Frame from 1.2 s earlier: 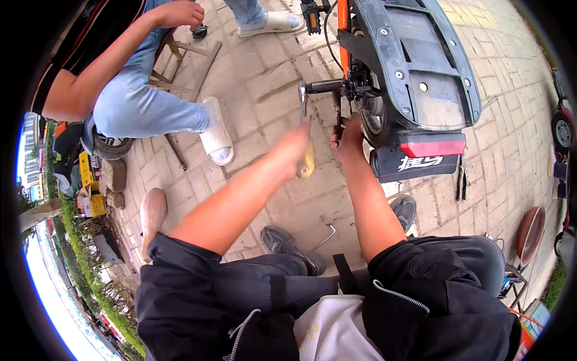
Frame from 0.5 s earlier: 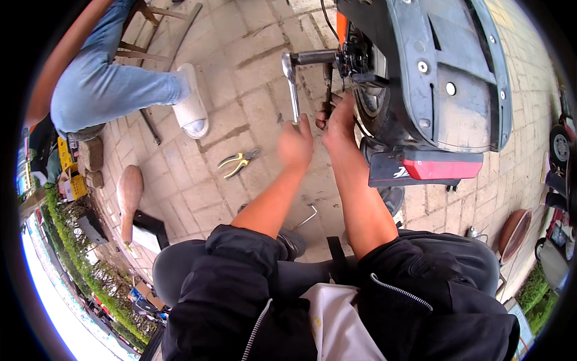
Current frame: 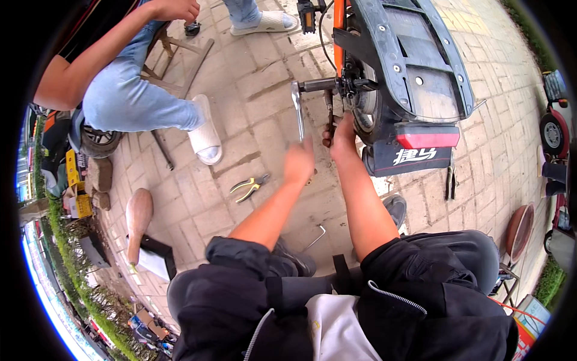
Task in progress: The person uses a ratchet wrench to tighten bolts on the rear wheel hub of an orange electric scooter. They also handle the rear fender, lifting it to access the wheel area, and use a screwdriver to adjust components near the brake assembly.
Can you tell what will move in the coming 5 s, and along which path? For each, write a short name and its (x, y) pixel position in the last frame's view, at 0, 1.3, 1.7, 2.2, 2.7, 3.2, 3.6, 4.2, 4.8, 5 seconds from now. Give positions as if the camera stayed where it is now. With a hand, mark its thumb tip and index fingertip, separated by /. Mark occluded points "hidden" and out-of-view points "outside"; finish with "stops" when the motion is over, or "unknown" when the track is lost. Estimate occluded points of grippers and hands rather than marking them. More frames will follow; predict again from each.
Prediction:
ratchet wrench with yellow-grey handle and socket: (300, 131) (304, 138) (309, 129) (306, 126) (313, 130) (298, 128) (293, 130) (419, 221) (434, 132) (418, 116)
orange electric scooter with black rear rack: (397, 63) (397, 63) (397, 63) (397, 63) (397, 63) (397, 63) (397, 63) (397, 63) (340, 31) (353, 33)
dark metal kickstand: (330, 112) (332, 117) (332, 112) (322, 111) (319, 93) (311, 89) (311, 89) (311, 89) hidden hidden
left hand: (309, 133)/(303, 149) (312, 141)/(310, 158) (313, 131)/(315, 146) (311, 128)/(313, 143) (316, 133)/(313, 143) (284, 108)/(300, 118) (264, 97)/(293, 110) outside (449, 107)/(425, 45) (460, 129)/(433, 53)
right hand: (346, 113)/(331, 119) (348, 119)/(332, 126) (346, 114)/(335, 122) (320, 124)/(322, 130) (310, 96)/(313, 107) (302, 128)/(311, 123) (279, 97)/(284, 106) (414, 227)/(417, 219) (435, 109)/(423, 110) (419, 97)/(406, 97)

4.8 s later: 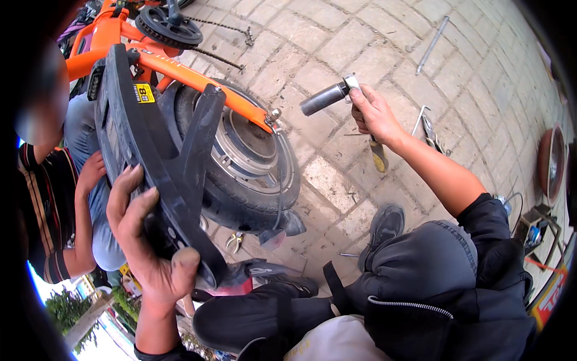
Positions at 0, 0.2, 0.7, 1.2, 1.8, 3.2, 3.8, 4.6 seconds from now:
ratchet wrench with yellow-grey handle and socket: (368, 122) (338, 114) (346, 127) (350, 126) (345, 126) (395, 206) (403, 90) (348, 72)
orange electric scooter with black rear rack: (171, 126) (175, 122) (183, 131) (184, 144) (181, 132) stops
left hand: (200, 254)/(146, 190) (215, 282)/(151, 201) (206, 268)/(147, 185) (270, 286)/(205, 225) (257, 288)/(198, 238) (243, 264)/(210, 224) (363, 221)/(356, 215) (285, 146)/(285, 153)
right hand: (352, 94)/(345, 98) (322, 92)/(318, 93) (315, 86)/(321, 104) (320, 79)/(325, 94) (309, 84)/(320, 104) (371, 250)/(369, 216) (383, 127)/(377, 104) (345, 90)/(334, 88)

